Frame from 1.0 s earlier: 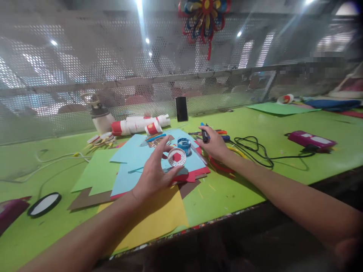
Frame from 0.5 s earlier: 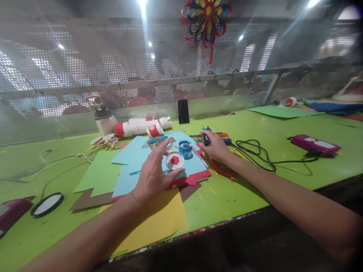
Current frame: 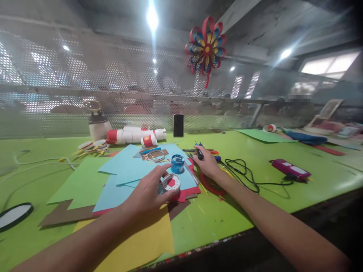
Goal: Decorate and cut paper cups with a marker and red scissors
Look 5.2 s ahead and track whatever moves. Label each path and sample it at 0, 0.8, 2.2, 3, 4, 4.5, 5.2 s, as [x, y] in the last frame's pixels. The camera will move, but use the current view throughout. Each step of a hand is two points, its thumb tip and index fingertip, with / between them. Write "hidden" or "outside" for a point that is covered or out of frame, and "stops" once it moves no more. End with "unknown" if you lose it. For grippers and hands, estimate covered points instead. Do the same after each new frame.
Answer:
white dotted paper cup with red center: [171, 184] [173, 193] [172, 186] [169, 172] [171, 175] [172, 174] [170, 172]
black marker with blue tip: [199, 152] [187, 152] [187, 134] stops
blue cut paper cup: [178, 164] [176, 165] [183, 141] stops
left hand: [174, 188]/[172, 167] [177, 198]/[179, 179] [176, 193]/[174, 165] [172, 183]/[166, 155] [173, 186]/[171, 158] [172, 186]/[170, 157] [172, 183]/[165, 152]
right hand: [192, 152]/[192, 147] [179, 157]/[180, 154] [181, 136]/[183, 133] [176, 190]/[169, 164] [178, 170]/[179, 178] [178, 169]/[179, 176] [178, 182]/[174, 160]

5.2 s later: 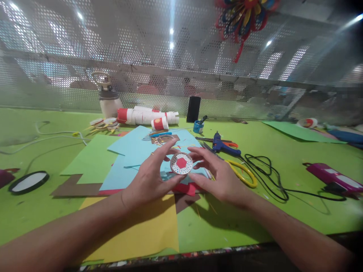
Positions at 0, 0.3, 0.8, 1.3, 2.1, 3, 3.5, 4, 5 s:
white dotted paper cup with red center: [181, 163] [182, 162] [184, 165] [185, 161] [181, 168] [176, 164] [181, 169] [180, 171] [178, 172]
left hand: [182, 174]/[178, 139] [181, 174]/[179, 142] [183, 176]/[183, 146] [182, 177]/[180, 146] [184, 180]/[183, 160] [178, 172]/[179, 157] [181, 178]/[182, 153] [182, 181]/[183, 166] [180, 180]/[182, 166]
right hand: [190, 176]/[187, 150] [190, 172]/[188, 148] [191, 162]/[190, 169] [193, 161]/[190, 163] [194, 157]/[193, 168] [191, 162]/[189, 162] [192, 160]/[190, 154] [186, 169]/[183, 170] [194, 166]/[188, 162]

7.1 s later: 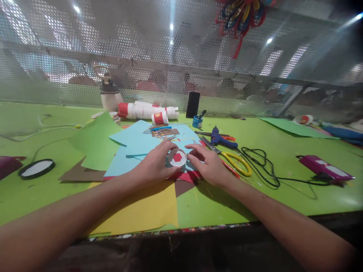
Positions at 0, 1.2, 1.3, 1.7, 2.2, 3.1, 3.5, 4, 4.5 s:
left hand: [179, 166]/[178, 152] [181, 164]/[182, 143] [182, 165]/[181, 145] [183, 165]/[184, 149] [182, 164]/[181, 147] [179, 165]/[180, 144] [178, 166]/[181, 147] [180, 164]/[183, 149] [184, 165]/[185, 149]
right hand: [189, 156]/[184, 149] [187, 155]/[186, 149] [188, 155]/[185, 149] [189, 156]/[186, 150] [191, 150]/[190, 160] [187, 153]/[189, 165] [187, 153]/[188, 165] [190, 149]/[190, 162] [187, 156]/[188, 164]

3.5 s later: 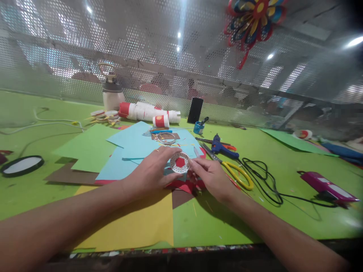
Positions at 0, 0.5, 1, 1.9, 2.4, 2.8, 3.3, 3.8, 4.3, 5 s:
left hand: [177, 173]/[181, 153] [179, 172]/[183, 156] [184, 173]/[186, 156] [178, 172]/[179, 159] [180, 169]/[178, 150] [182, 168]/[177, 158] [177, 169]/[172, 157] [179, 171]/[172, 161] stops
right hand: [188, 161]/[188, 173] [192, 157]/[190, 170] [189, 165]/[188, 173] [186, 162]/[184, 168] [189, 162]/[185, 165] [187, 168]/[184, 169] [181, 169]/[179, 168] [182, 168]/[181, 169] [183, 167]/[184, 168] unknown

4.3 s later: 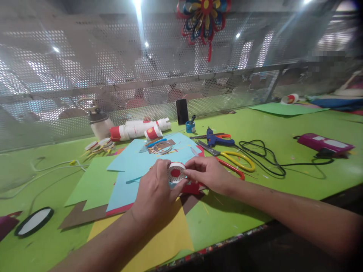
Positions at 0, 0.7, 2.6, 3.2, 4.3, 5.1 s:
white dotted paper cup with red center: [177, 172] [177, 174] [176, 162] [171, 162] [145, 145] [147, 154]
scissors with red and yellow handles: [222, 156] [222, 156] [222, 156] [222, 156] [233, 160] [214, 177]
left hand: [181, 178]/[173, 169] [182, 180]/[173, 171] [180, 166]/[177, 152] [172, 161]/[173, 149] [148, 151]/[154, 135] [149, 163]/[154, 142]

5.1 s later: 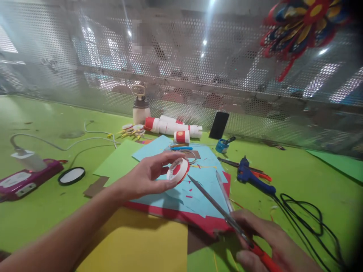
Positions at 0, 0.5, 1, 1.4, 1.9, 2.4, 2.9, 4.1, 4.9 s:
white dotted paper cup with red center: [178, 171] [175, 171] [175, 172] [174, 170] [175, 176] [175, 180] [175, 182] [176, 184] [176, 185]
scissors with red and yellow handles: [241, 233] [241, 234] [238, 233] [241, 231] [245, 235] [249, 238] [250, 243] [247, 244] [246, 248]
left hand: [178, 183]/[189, 160] [176, 188]/[183, 154] [178, 189]/[184, 158] [176, 185]/[185, 157] [171, 189]/[188, 161] [170, 195]/[189, 167] [170, 196]/[189, 169] [171, 197]/[191, 171] [173, 198]/[193, 174]
right hand: [233, 254]/[229, 240] [235, 248]/[232, 240] [233, 249]/[227, 228] [234, 238]/[227, 219] [237, 245]/[229, 221] [239, 248]/[230, 221] [240, 258]/[228, 228] [240, 258]/[223, 232] [238, 256]/[222, 232]

